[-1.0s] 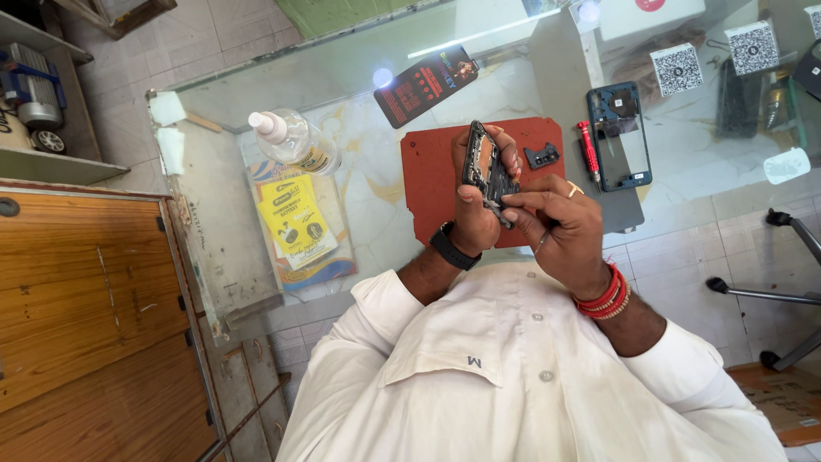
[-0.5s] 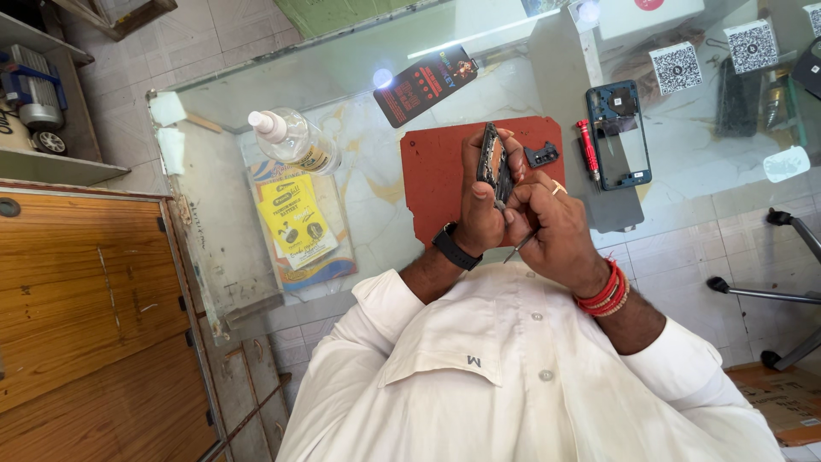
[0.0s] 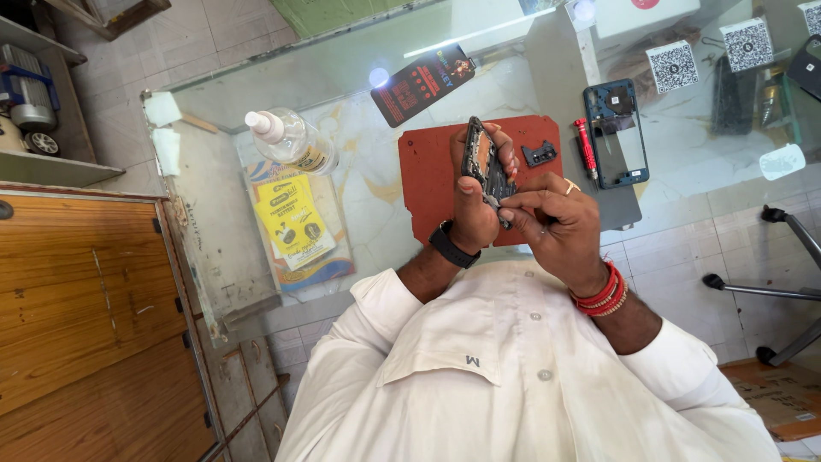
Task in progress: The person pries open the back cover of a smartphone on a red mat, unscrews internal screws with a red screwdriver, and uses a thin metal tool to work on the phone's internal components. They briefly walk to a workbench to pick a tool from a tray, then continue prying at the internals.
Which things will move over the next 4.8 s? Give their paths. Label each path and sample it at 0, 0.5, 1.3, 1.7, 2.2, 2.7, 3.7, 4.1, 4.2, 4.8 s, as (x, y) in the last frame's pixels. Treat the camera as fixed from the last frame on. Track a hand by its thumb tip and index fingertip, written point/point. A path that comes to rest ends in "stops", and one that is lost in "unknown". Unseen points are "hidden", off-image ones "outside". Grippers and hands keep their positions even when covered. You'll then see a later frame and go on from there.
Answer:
opened smartphone with exposed internals: (489, 171) (489, 166) (479, 168) (480, 168) (481, 169) (472, 167) (465, 172) (478, 174) (480, 174) (502, 162)
thin metal tool: (544, 236) (535, 230) (521, 253) (532, 244) (540, 244) (521, 255) (533, 259) (533, 260) (531, 267) (498, 266)
left hand: (462, 182)/(492, 131) (464, 188)/(488, 131) (448, 191)/(477, 129) (446, 192)/(479, 130) (448, 188)/(483, 129) (441, 193)/(468, 129) (418, 205)/(460, 129) (441, 220)/(467, 137) (442, 218)/(466, 136) (509, 191)/(479, 104)

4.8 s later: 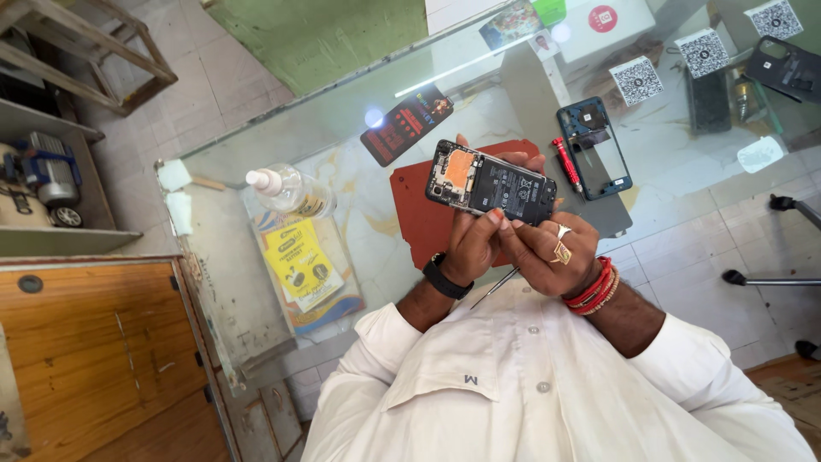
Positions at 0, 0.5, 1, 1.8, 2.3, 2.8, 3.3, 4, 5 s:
opened smartphone with exposed internals: (491, 184) (487, 225) (494, 245) (489, 244) stops
thin metal tool: (502, 282) (572, 250) (548, 291) (530, 292) (525, 287) (522, 286) (520, 286) (526, 280) (531, 277)
left hand: (501, 209)/(463, 133) (468, 237)/(514, 196) (467, 232)/(518, 237) (474, 230)/(508, 235) (472, 225)/(506, 234) (471, 223)/(507, 230) (476, 224)/(506, 231) stops
right hand: (510, 232)/(502, 225) (533, 210)/(541, 204) (529, 250)/(535, 254) (527, 252)/(532, 257) (526, 248)/(535, 255) (525, 245)/(531, 252) (525, 245)/(531, 251) (521, 240)/(530, 242) (528, 244)/(513, 240)

